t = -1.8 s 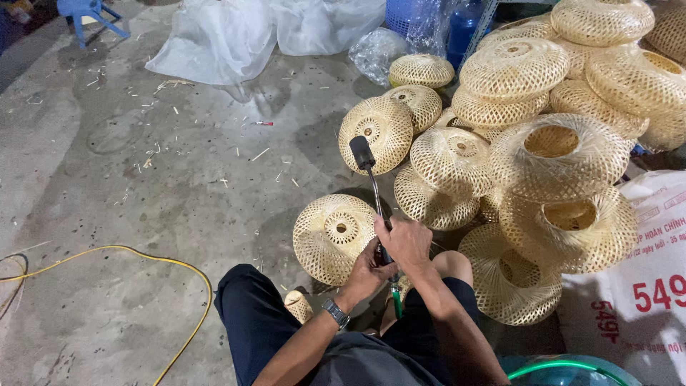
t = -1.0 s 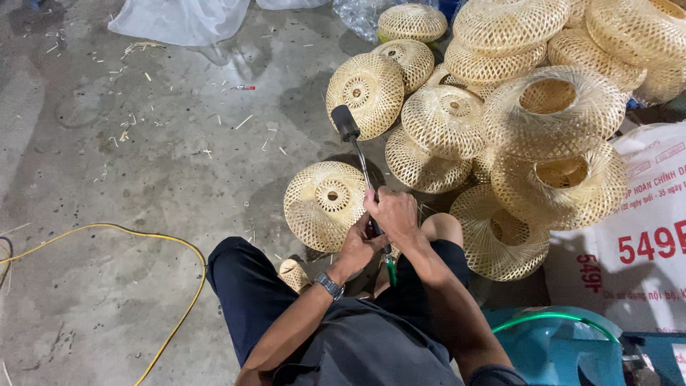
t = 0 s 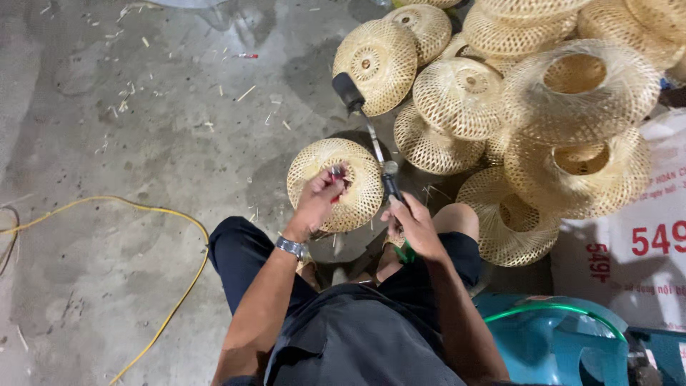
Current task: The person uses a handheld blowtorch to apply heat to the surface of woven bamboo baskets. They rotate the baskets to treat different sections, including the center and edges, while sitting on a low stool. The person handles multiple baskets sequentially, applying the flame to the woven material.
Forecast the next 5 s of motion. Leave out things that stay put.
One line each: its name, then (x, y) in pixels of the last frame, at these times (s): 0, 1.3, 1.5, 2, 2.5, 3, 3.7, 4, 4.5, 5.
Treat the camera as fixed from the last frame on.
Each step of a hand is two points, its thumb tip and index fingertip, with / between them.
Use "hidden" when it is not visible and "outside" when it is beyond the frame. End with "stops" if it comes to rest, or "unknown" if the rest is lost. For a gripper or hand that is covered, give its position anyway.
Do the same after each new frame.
gas blowtorch with green hose: (378, 150) (381, 161) (378, 159) (381, 161) (384, 158) (409, 142) (415, 149) (401, 148) stops
small red lighter: (336, 184) (304, 130) (306, 119) (318, 114) (324, 114) (355, 158) (413, 183) (553, 186) outside hidden
left hand: (343, 181)/(347, 164) (289, 111)/(312, 125) (292, 92)/(315, 117) (312, 91)/(323, 116) (314, 96)/(327, 107) (357, 154)/(364, 154) (404, 183)/(406, 168) (409, 188)/(406, 174) (404, 192)/(402, 174) (402, 193)/(401, 176)
right hand: (395, 203)/(387, 201) (395, 208)/(400, 221) (395, 210)/(400, 223) (396, 209)/(402, 224) (398, 206)/(405, 222) (411, 193)/(405, 190) (421, 193)/(414, 186) (561, 213)/(546, 206) outside outside

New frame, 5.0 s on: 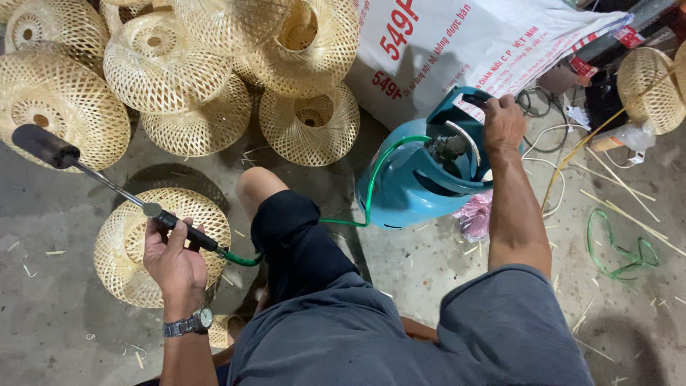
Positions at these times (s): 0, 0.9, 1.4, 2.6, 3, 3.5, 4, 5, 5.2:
gas blowtorch with green hose: (129, 196) (116, 212) (120, 218) (129, 213) (129, 213) (127, 211) (122, 210) (131, 212) (141, 214)
left hand: (181, 223)/(162, 210) (175, 231)/(159, 222) (176, 235)/(133, 230) (181, 231)/(154, 218) (182, 228)/(156, 217) (180, 229)/(155, 216) (184, 230)/(138, 213) (146, 288)/(116, 283) (140, 314)/(115, 311)
right hand: (484, 109)/(488, 107) (368, 105)/(361, 96) (180, 256)/(165, 244) (190, 242)/(191, 230) (187, 244)/(189, 230) (185, 244)/(193, 231) (190, 243)/(202, 236) (173, 243)/(191, 237) (189, 240)/(194, 228)

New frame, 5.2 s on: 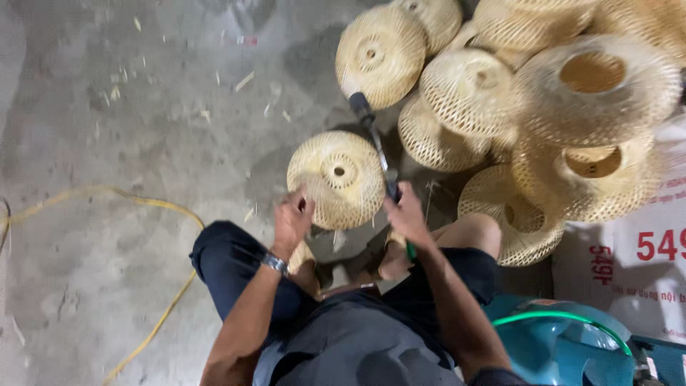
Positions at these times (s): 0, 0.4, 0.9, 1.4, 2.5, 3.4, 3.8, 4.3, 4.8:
gas blowtorch with green hose: (382, 155) (361, 189) (350, 191) (358, 196) (386, 206) (400, 150) (393, 149) (388, 140) (347, 117)
round woven bamboo basket: (337, 180) (337, 180) (337, 180) (337, 180) (337, 180) (333, 182) (334, 182) (319, 178) (223, 98)
left hand: (312, 201)/(305, 184) (280, 202)/(273, 187) (280, 199)/(271, 186) (283, 198)/(274, 185) (285, 201)/(278, 189) (349, 204)/(338, 190) (355, 194)/(333, 178) (342, 192)/(313, 174) (262, 155)/(238, 113)
right hand: (383, 197)/(390, 194) (369, 203)/(381, 205) (360, 209)/(366, 207) (374, 209)/(378, 209) (397, 219)/(407, 223) (417, 169)/(421, 167) (407, 164)/(413, 165) (409, 160)/(410, 158) (378, 149)/(378, 134)

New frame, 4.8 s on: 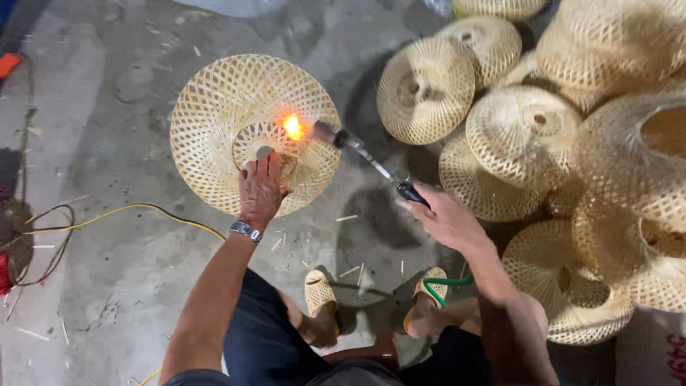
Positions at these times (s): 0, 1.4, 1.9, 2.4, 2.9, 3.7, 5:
gas blowtorch with green hose: (377, 166) (344, 190) (386, 125) (395, 136) (407, 172) (385, 207) (363, 195)
round woven bamboo basket: (256, 135) (201, 157) (216, 158) (221, 163) (219, 156) (199, 158) (202, 160)
left hand: (290, 191)/(270, 149) (239, 212)/(244, 176) (244, 223)/(254, 190) (237, 230)/(246, 199) (261, 230)/(240, 189) (267, 214)/(214, 187) (226, 183)/(218, 192)
right hand: (409, 204)/(410, 186) (389, 240)/(395, 208) (441, 189)/(448, 175) (464, 192)/(469, 176) (458, 222)/(457, 195) (433, 256)/(432, 227) (409, 257)/(416, 221)

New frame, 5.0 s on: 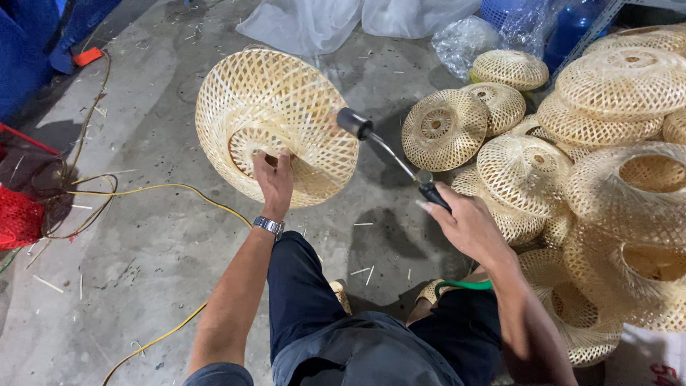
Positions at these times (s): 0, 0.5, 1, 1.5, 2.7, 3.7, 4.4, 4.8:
gas blowtorch with green hose: (399, 162) (394, 177) (407, 156) (402, 162) (368, 182) (392, 178) (403, 186) (392, 201)
round woven bamboo basket: (277, 128) (274, 132) (277, 131) (267, 126) (278, 136) (263, 125) (258, 118) (246, 121)
left hand: (286, 152)/(276, 159) (272, 146)/(268, 160) (266, 148)/(262, 160) (259, 147)/(257, 158) (265, 146)/(278, 149) (230, 155)/(257, 150) (229, 165)/(255, 150) (227, 169)/(250, 150)
right hand: (427, 209)/(433, 190) (424, 216)/(431, 196) (434, 199)/(437, 175) (432, 207)/(428, 189) (400, 219)/(403, 201) (418, 228)/(424, 210) (427, 240)/(426, 224) (420, 244)/(423, 228)

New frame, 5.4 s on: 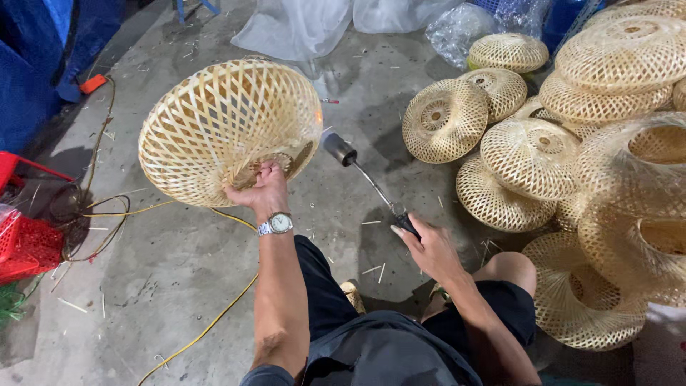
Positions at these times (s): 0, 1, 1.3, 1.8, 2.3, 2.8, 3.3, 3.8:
gas blowtorch with green hose: (377, 190) (466, 169) (481, 153) (482, 136) (430, 131) (419, 143) (360, 130) (361, 133)
round woven bamboo basket: (230, 133) (252, 148) (290, 166) (302, 161) (264, 126) (257, 118) (269, 118) (279, 120)
left hand: (223, 183)/(246, 162) (228, 157)/(260, 149) (263, 137)/(286, 141) (284, 154)/(261, 152) (310, 163)/(273, 138) (311, 159)/(278, 138) (314, 169)/(304, 151) (316, 164)/(311, 152)
right hand: (400, 233)/(405, 220) (501, 211)/(487, 205) (524, 186)/(511, 191) (524, 171)/(520, 186) (473, 169)/(461, 163) (457, 180)/(453, 168) (404, 167)/(407, 150) (400, 173)/(400, 154)

